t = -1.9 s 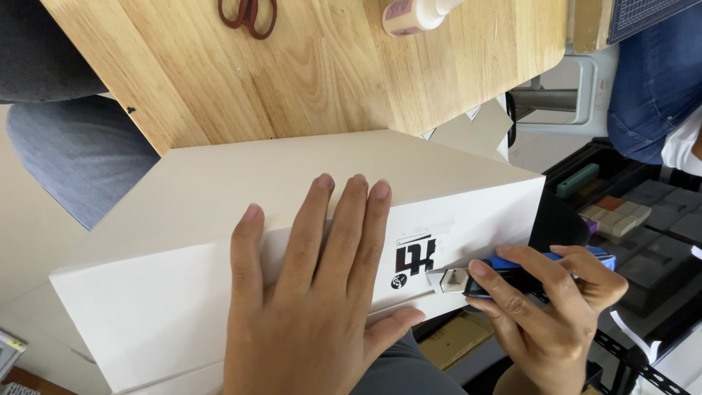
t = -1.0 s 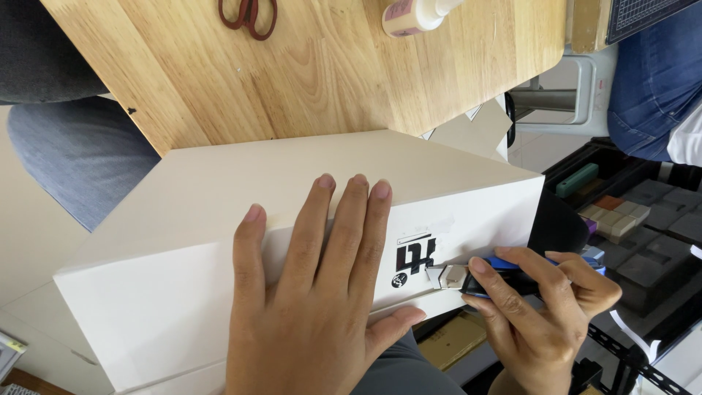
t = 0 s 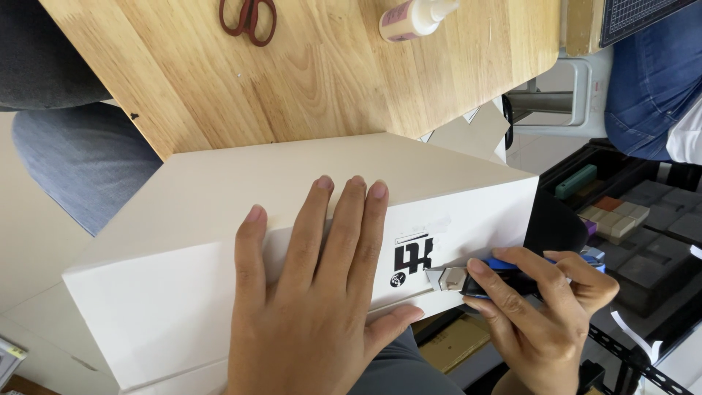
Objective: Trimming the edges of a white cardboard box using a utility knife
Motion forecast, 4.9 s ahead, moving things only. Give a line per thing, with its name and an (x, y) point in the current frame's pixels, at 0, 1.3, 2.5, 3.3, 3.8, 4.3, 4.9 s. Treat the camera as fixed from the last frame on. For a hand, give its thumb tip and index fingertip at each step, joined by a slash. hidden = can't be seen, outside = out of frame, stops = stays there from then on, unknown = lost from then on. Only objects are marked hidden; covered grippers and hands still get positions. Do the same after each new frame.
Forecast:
white cardboard box with logo: (304, 252) (356, 250) (376, 253) (374, 251) (375, 252) (371, 253) (369, 252)
blue and black utility knife: (516, 275) (535, 279) (537, 280) (538, 280) (536, 279) (543, 276) (543, 272)
left hand: (426, 297)/(376, 185) (454, 302)/(386, 188) (462, 302)/(394, 188) (461, 302)/(393, 187) stops
right hand: (473, 300)/(474, 257) (484, 296)/(481, 258) (487, 295)/(484, 256) (485, 295)/(484, 259) (486, 292)/(483, 257) (491, 291)/(490, 256) (491, 287)/(487, 253)

